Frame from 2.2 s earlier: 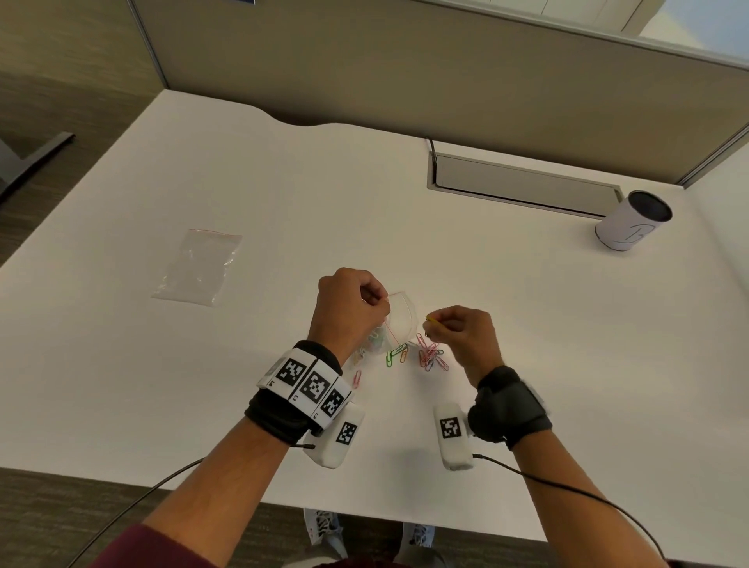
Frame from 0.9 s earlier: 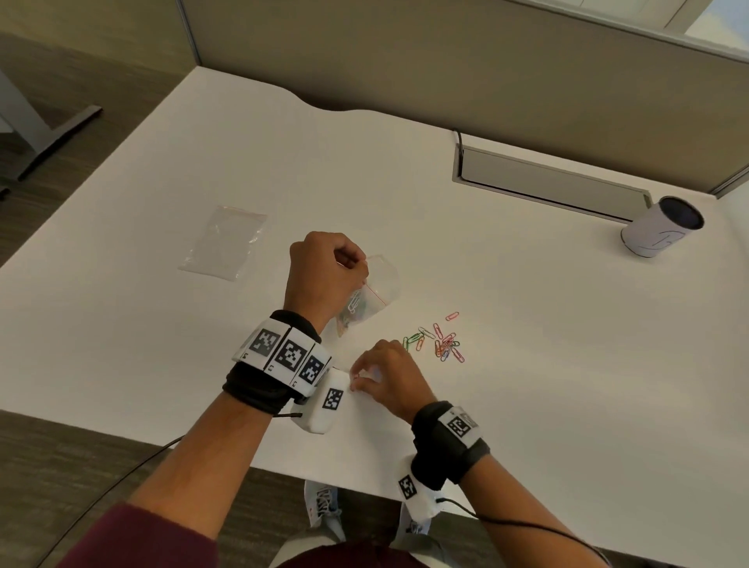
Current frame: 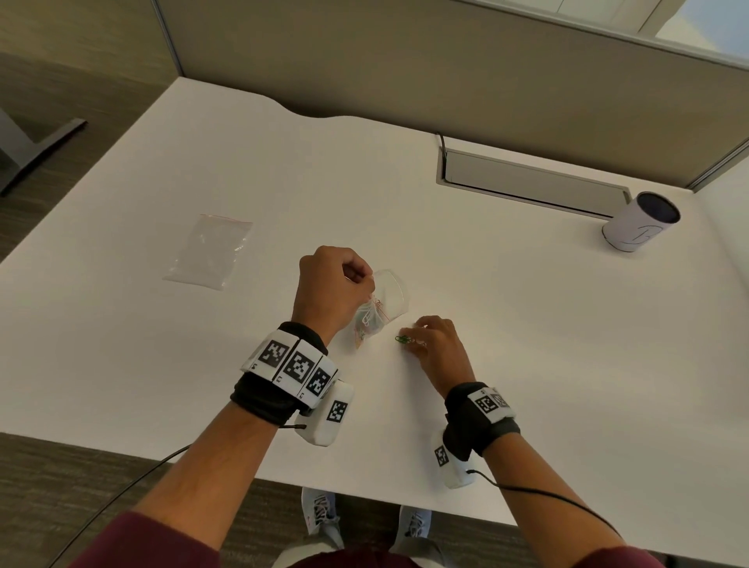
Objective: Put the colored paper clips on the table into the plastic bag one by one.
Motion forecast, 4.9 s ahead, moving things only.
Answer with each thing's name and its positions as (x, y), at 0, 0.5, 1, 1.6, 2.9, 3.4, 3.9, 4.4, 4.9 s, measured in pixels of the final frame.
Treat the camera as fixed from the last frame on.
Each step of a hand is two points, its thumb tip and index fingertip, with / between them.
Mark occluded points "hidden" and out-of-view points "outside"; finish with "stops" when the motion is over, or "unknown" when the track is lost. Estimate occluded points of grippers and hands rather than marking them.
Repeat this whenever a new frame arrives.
clear zip bag with paper clips: (378, 307) (385, 310) (391, 315) (394, 315) (403, 317) (398, 327) (405, 321) stops
green paper clips: (403, 340) (407, 337) (432, 286) hidden hidden hidden hidden hidden hidden
bunch of mostly red paper clips: (431, 346) (431, 346) (431, 346) (431, 346) (442, 316) (411, 301) hidden hidden hidden
left hand: (369, 278)/(370, 277) (377, 284)/(378, 284) (386, 287)/(388, 287) (388, 286)/(389, 286) (400, 291)/(400, 291) (402, 290)/(402, 289) (403, 290)/(404, 289) (397, 292)/(400, 291) (397, 294)/(399, 293)
right hand: (408, 346)/(402, 335) (423, 341)/(416, 338) (433, 301)/(435, 295) (451, 308)/(444, 301) (446, 319)/(445, 312) (416, 299)/(406, 295) (430, 307)/(435, 299) (431, 370)/(413, 354) (425, 351)/(424, 348)

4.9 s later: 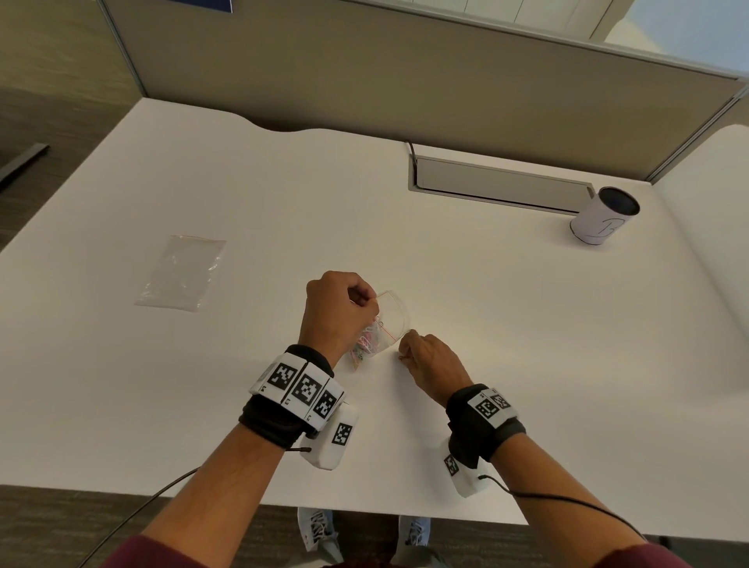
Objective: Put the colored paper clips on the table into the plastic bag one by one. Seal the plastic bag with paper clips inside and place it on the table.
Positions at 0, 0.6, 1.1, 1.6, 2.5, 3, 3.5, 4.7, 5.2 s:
clear zip bag with paper clips: (380, 327) (381, 331) (367, 323) (390, 309) (375, 315) (370, 324) (406, 311) (451, 300) (413, 278)
left hand: (373, 303)/(375, 302) (379, 303)/(379, 301) (364, 294)/(366, 293) (381, 328)/(364, 270) (358, 292)/(358, 295) (372, 298)/(376, 299) (392, 291)/(390, 284) (452, 277)/(448, 278) (418, 259)/(411, 256)
right hand: (407, 357)/(406, 353) (399, 310)/(397, 302) (362, 338)/(380, 335) (412, 300)/(405, 301) (419, 296)/(417, 304) (407, 314)/(413, 304) (425, 300)/(428, 302) (472, 283)/(473, 284) (452, 266)/(456, 268)

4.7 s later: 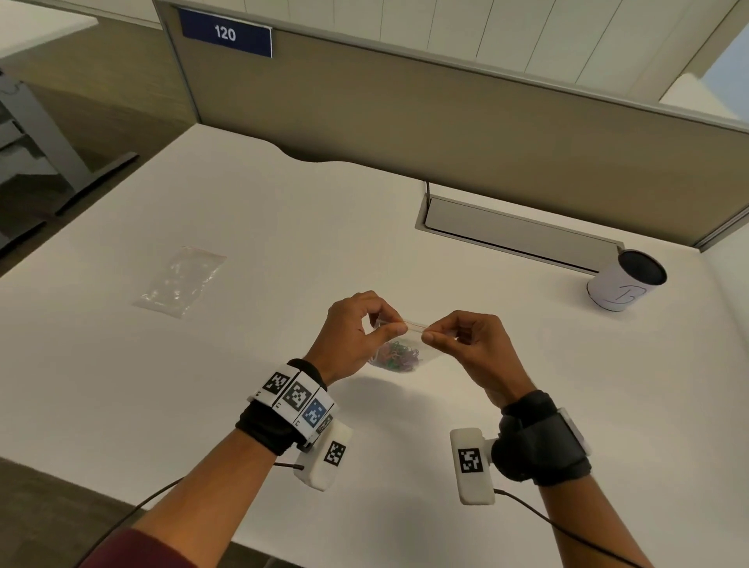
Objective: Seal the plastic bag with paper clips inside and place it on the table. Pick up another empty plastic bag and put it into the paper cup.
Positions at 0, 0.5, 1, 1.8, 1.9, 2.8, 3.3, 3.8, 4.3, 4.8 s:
clear zip bag with paper clips: (403, 349) (375, 322) (365, 312) (364, 249) (370, 237) (387, 209) stops
empty clear zip bag: (181, 281) (181, 281) (181, 281) (181, 281) (181, 281) (181, 281) (181, 281) (197, 287) (262, 263) (402, 275)
left hand: (404, 326)/(400, 326) (376, 301)/(370, 297) (361, 285)/(356, 285) (358, 221)/(361, 216) (357, 208)/(361, 199) (373, 233)/(381, 220) (306, 233)/(305, 231) (167, 276)/(164, 272) (232, 246)/(219, 232) (383, 258)/(386, 243)
right hand: (425, 335)/(428, 336) (415, 314)/(419, 316) (393, 302)/(398, 299) (387, 228)/(383, 227) (390, 213)/(384, 211) (380, 228)/(383, 217) (307, 240)/(309, 238) (198, 281)/(210, 261) (267, 241)/(271, 232) (417, 248)/(421, 236)

